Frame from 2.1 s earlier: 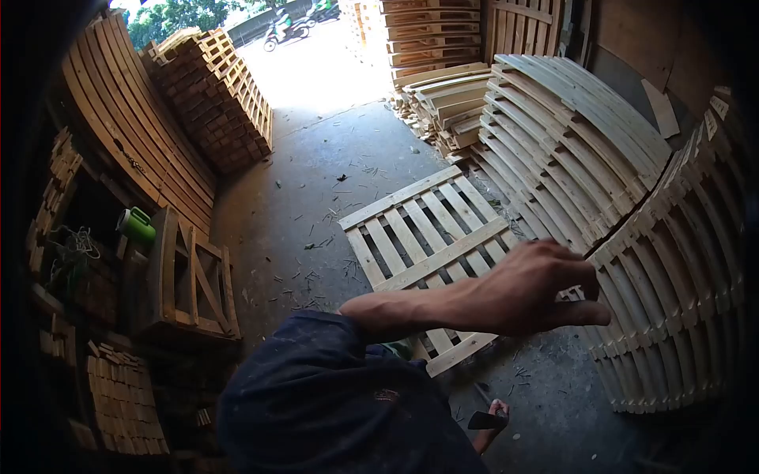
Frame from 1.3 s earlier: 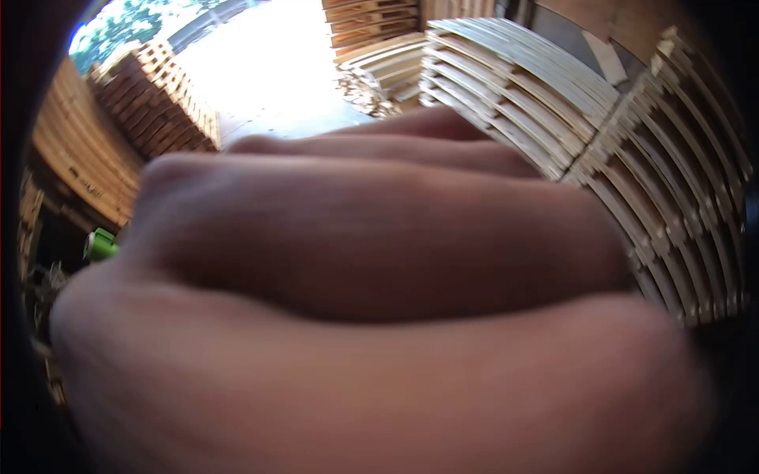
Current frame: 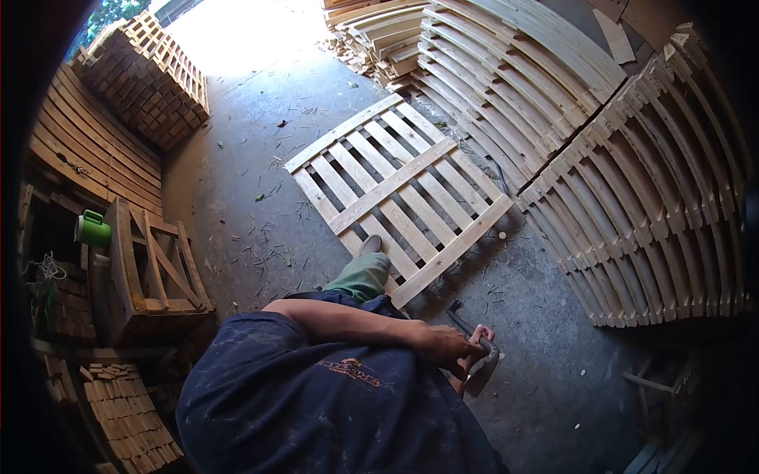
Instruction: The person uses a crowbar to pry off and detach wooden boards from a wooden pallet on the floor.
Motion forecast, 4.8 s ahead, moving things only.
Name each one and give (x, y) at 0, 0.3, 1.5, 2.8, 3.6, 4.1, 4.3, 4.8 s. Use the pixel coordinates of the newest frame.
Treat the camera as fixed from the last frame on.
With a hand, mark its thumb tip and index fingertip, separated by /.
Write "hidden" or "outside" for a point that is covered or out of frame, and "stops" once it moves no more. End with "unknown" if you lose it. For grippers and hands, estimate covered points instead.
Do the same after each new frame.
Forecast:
long dark steel crowbar: (474, 344) (477, 326) (470, 320) outside (445, 27) (431, 47) (427, 48) (437, 59)
left hand: (461, 376)/(484, 353) (466, 345)/(487, 319) (478, 323)/(496, 316) (508, 47)/(505, 60) (440, 14)/(442, 20) (420, 59)/(423, 61) (414, 65)/(421, 70) (437, 77)/(439, 79)
right hand: (484, 326)/(482, 327) (485, 311)/(482, 312) (478, 312)/(474, 313) outside (501, 68)/(508, 82) (478, 27)/(488, 31) (456, 19)/(463, 19) (461, 31)/(468, 31)

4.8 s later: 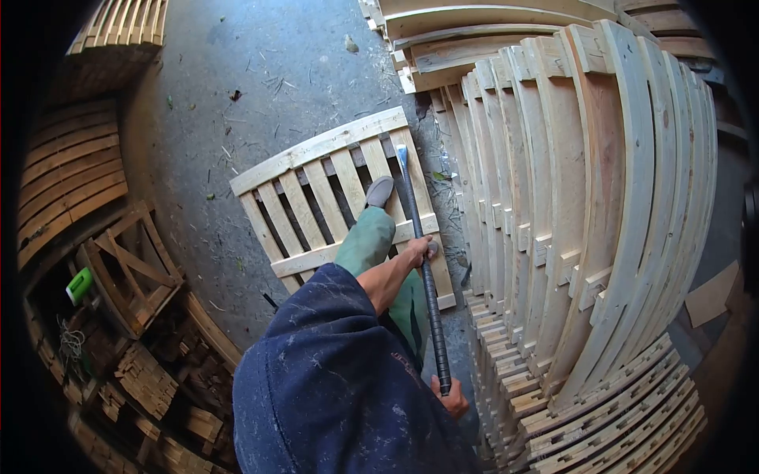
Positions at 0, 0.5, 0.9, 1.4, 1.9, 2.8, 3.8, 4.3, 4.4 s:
long dark steel crowbar: (426, 263) (427, 257) (443, 272) (428, 254) (423, 260) (429, 256) (427, 279) (399, 247) (400, 248)
pale pallet end board: (318, 146) (318, 146) (318, 146) (318, 146) (318, 146) (369, 156) (322, 142) stops
left hand: (430, 232)/(429, 242) (430, 234)/(428, 242) (442, 245)/(440, 251) (429, 237)/(427, 246) (425, 242)/(423, 250) (431, 236)/(429, 246) (433, 274)/(428, 279) (407, 245)/(406, 253) (409, 246)/(407, 253)
right hand: (436, 380)/(447, 384) (441, 364)/(450, 367) (462, 375)/(473, 376) (441, 359)/(449, 361) (431, 361)/(438, 366) (442, 355)/(448, 362) (455, 386)/(459, 380) (423, 361)/(432, 367) (426, 358)/(434, 364)

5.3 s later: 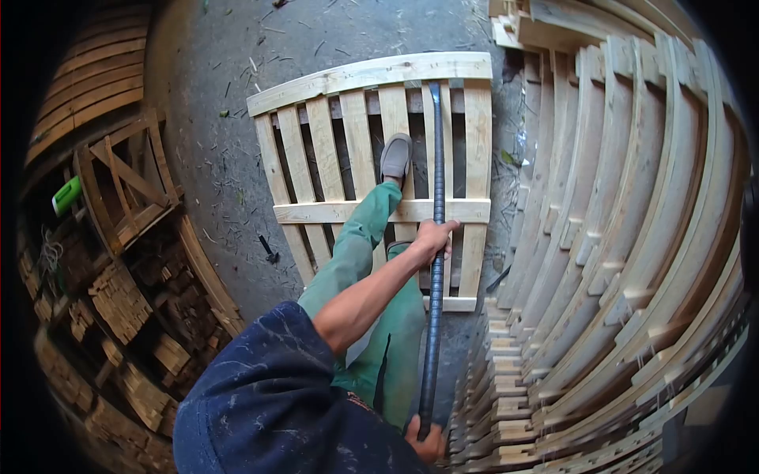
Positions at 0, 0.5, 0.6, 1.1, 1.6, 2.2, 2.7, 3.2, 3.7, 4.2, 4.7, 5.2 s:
long dark steel crowbar: (438, 249) (443, 233) (442, 242) (410, 295) (374, 240) (373, 231) (383, 247) (380, 260) (298, 246) (331, 232) (315, 270) (267, 275)
pale pallet end board: (369, 72) (382, 78) (385, 85) (363, 74) (363, 74) (363, 74) (341, 85) (358, 95) (309, 84) (331, 79) (340, 82) (340, 82)
left hand: (455, 225)/(447, 241) (451, 237)/(446, 246) (453, 240)/(448, 248) (427, 281)/(421, 287) (393, 233)/(388, 245) (393, 232)/(389, 245) (397, 237)/(394, 249) (394, 245)/(389, 253) (328, 224)/(320, 235) (340, 241)/(337, 246) (334, 247)/(330, 251) (296, 251)/(293, 259)
right hand: (414, 423)/(424, 435) (428, 368)/(434, 375) (429, 374)/(434, 381) (404, 451)/(413, 456) (358, 402)/(366, 410) (355, 402)/(364, 413) (372, 389)/(380, 399) (367, 395)/(374, 404) (270, 386)/(281, 400) (321, 365)/(327, 375) (305, 385)/(313, 390) (245, 388)/(254, 395)

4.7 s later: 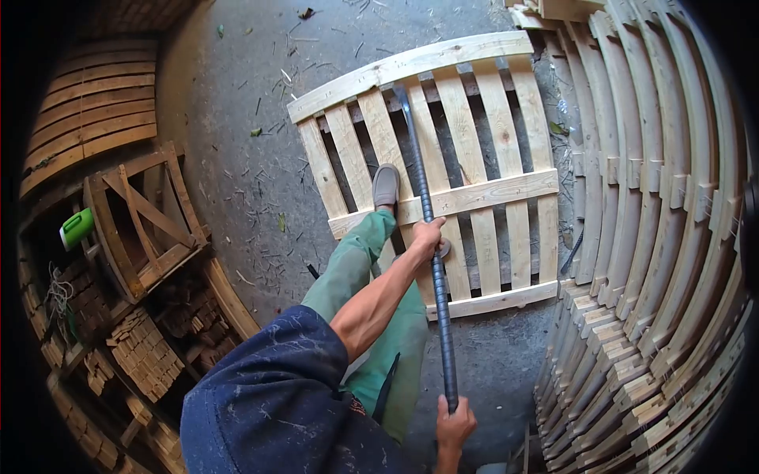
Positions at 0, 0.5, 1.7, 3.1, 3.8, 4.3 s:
long dark steel crowbar: (434, 243) (385, 248) (392, 230) (343, 232) (344, 235) (298, 272)
pale pallet end board: (408, 63) (408, 63) (400, 64) (381, 65) (387, 68) (381, 67)
left hand: (444, 218)/(438, 226) (405, 225)/(401, 237) (406, 237)/(400, 242) (351, 234)/(351, 242) (355, 234)/(352, 241) (325, 243)/(322, 250)
right hand: (444, 399)/(454, 404) (382, 421)/(400, 427) (406, 375)/(417, 380) (353, 380)/(364, 389) (352, 368)/(363, 374) (286, 413)/(300, 418)

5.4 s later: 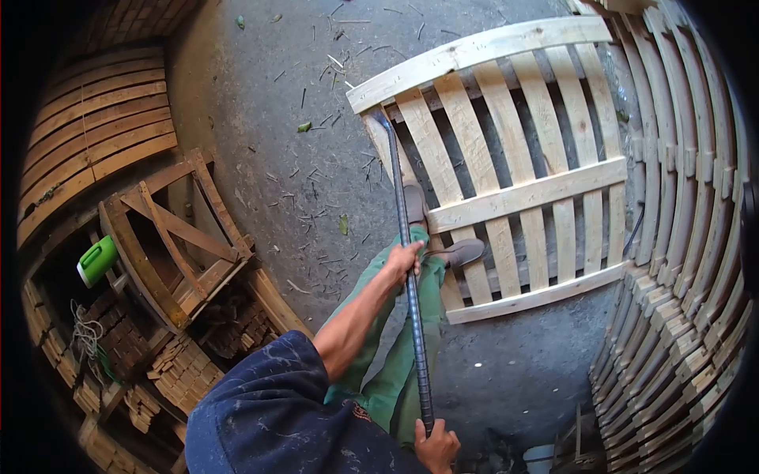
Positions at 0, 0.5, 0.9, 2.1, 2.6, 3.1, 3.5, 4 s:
long dark steel crowbar: (409, 267) (409, 270) (430, 260) (558, 297) (606, 282) (662, 305) (669, 332) (673, 319)
pale pallet end board: (477, 49) (477, 50) (476, 49) (507, 35) stops
left hand: (423, 243)/(417, 254) (420, 242)/(414, 250) (438, 245)/(433, 252) (550, 263)/(543, 270) (585, 241)/(582, 249) (650, 282)/(647, 290) (664, 315)/(661, 323) (666, 295)/(664, 303)
right hand: (418, 423)/(434, 432) (417, 411)/(431, 416) (456, 390)/(467, 394) (540, 426)/(542, 434) (614, 400)/(615, 408) (657, 426)/(654, 431) (660, 435)/(661, 436) (672, 409)/(671, 417)

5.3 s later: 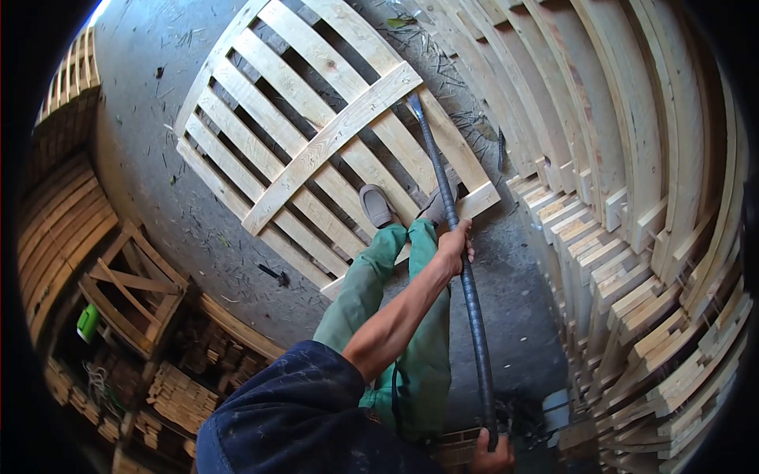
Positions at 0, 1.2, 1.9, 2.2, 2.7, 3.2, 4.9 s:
long dark steel crowbar: (463, 255) (463, 224) (457, 274) (442, 293) (433, 271) (428, 279) (445, 240)
left hand: (473, 228)/(470, 244) (483, 235)/(477, 251) (466, 252)/(461, 260) (447, 270)/(442, 275) (439, 245)/(436, 251) (435, 242)/(428, 247) (454, 234)/(446, 235)
right hand: (483, 436)/(500, 431) (498, 359)/(502, 365) (481, 433)/(487, 432) (477, 443)/(489, 444) (473, 414)/(481, 422) (459, 436)/(470, 446) (502, 371)/(510, 373)

